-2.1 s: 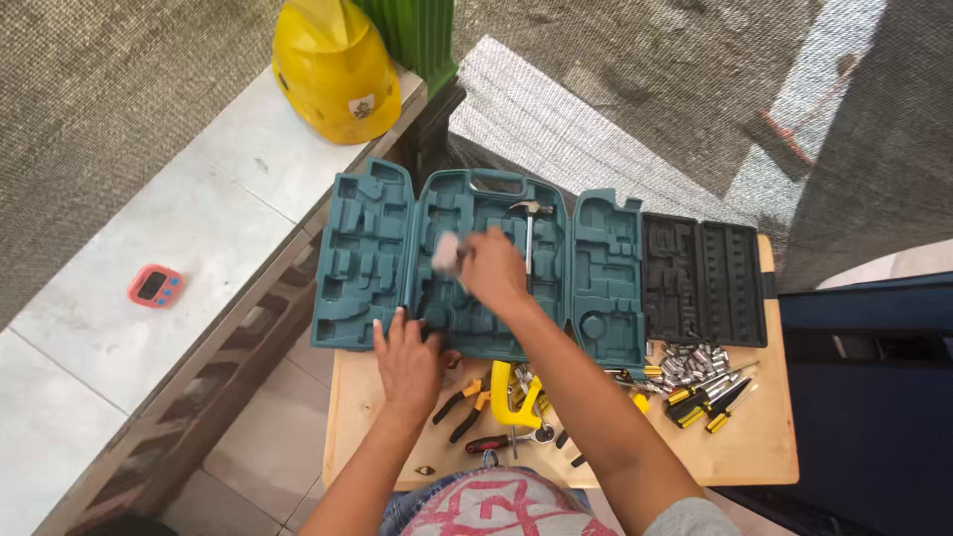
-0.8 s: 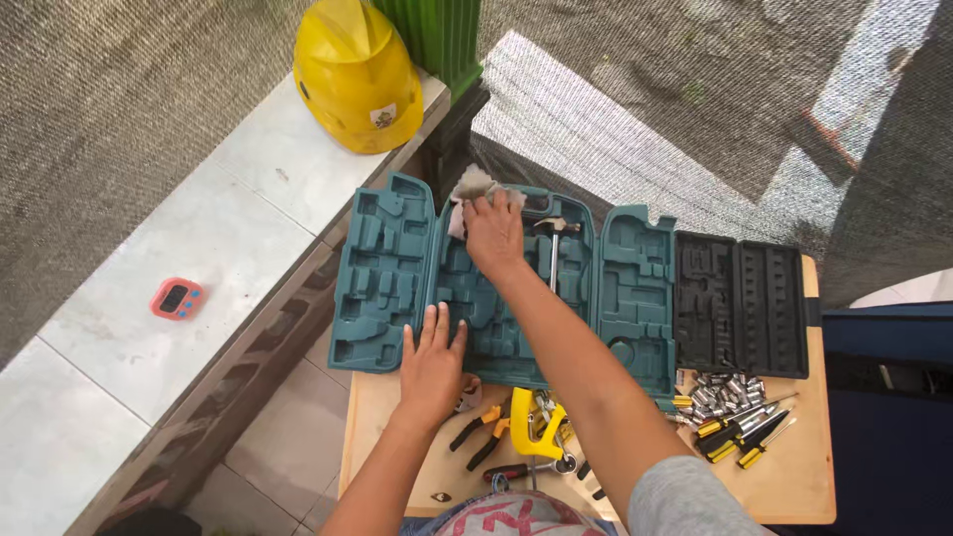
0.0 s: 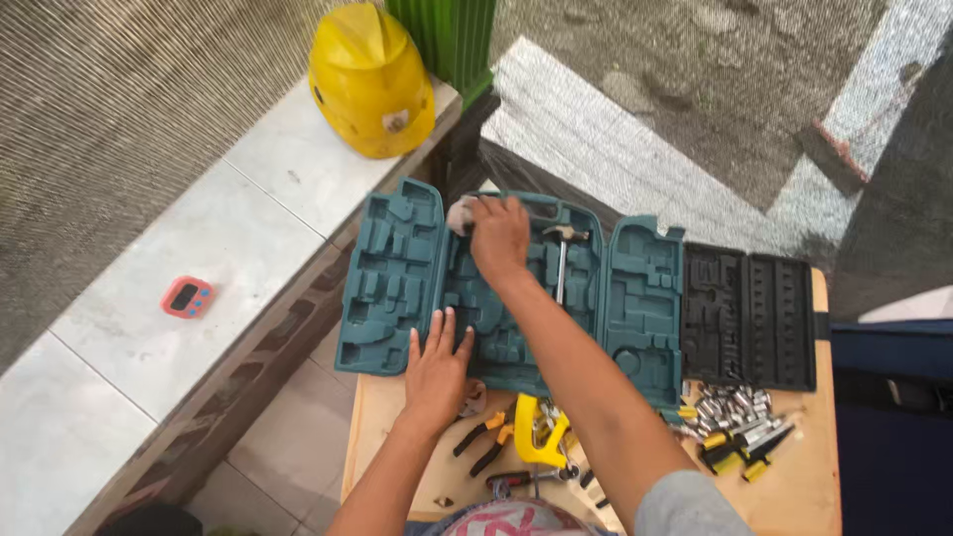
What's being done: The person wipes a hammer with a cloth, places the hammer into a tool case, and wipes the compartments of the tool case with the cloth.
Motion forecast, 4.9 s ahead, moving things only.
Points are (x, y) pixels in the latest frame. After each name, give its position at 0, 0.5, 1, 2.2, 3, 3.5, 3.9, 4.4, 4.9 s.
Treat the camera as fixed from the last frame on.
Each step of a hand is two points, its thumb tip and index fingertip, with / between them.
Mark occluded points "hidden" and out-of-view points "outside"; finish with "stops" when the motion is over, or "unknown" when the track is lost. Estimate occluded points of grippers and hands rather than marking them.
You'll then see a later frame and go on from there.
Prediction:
light grey cloth: (463, 214) (479, 242) (471, 271) (491, 237) (446, 201) (437, 260) (409, 191) (424, 209) (429, 215)
right hand: (482, 222)/(475, 206) (472, 271)/(466, 254) (468, 309)/(459, 297) (480, 273)/(468, 262) (459, 224)/(451, 210) (444, 288)/(428, 277) (433, 215)/(418, 200) (423, 230)/(423, 219) (430, 239)/(419, 228)

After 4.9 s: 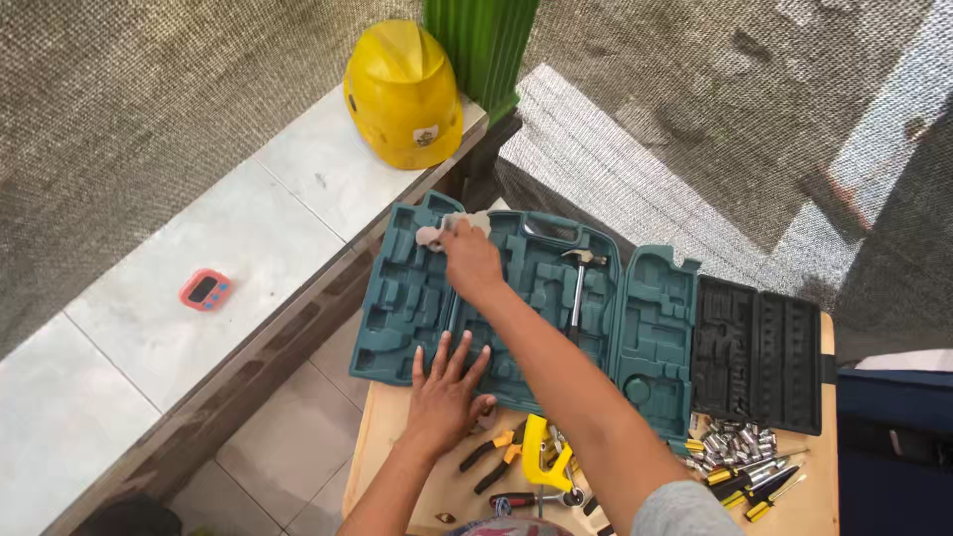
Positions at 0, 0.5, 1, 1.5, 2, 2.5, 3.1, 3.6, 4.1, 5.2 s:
light grey cloth: (453, 228) (450, 264) (448, 263) (419, 220) (423, 238) (416, 263) (429, 278) (402, 282) (415, 326) (375, 317)
left hand: (492, 399)/(486, 350) (495, 402)/(482, 354) (481, 372)/(442, 317) (478, 368)/(442, 315) (476, 370)/(441, 319) (474, 370)/(442, 319) (459, 378)/(416, 328) (429, 396)/(386, 351) stops
right hand: (452, 251)/(441, 239) (447, 297)/(439, 290) (442, 290)/(439, 284) (425, 238)/(416, 230) (440, 255)/(438, 242) (420, 286)/(399, 278) (447, 300)/(435, 287) (416, 309)/(403, 292) (424, 377)/(406, 352) (398, 335)/(384, 321)

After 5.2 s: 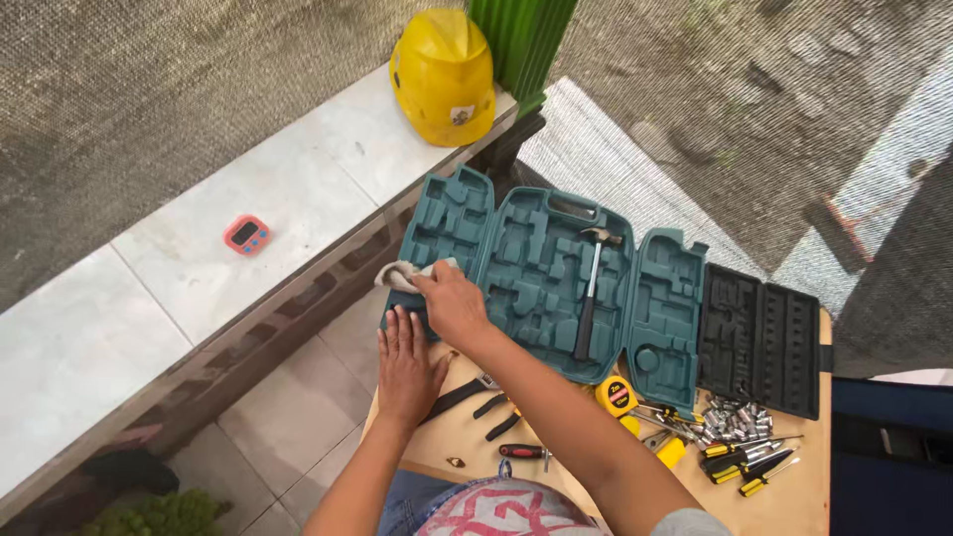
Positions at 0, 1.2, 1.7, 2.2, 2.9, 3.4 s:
light grey cloth: (408, 274) (477, 311) (511, 302) (476, 271) (461, 320) (550, 294)
right hand: (428, 292)/(416, 279) (501, 321)/(491, 316) (504, 340)/(493, 317) (502, 282)/(496, 272) (484, 358)/(471, 342) (556, 328)/(547, 314)

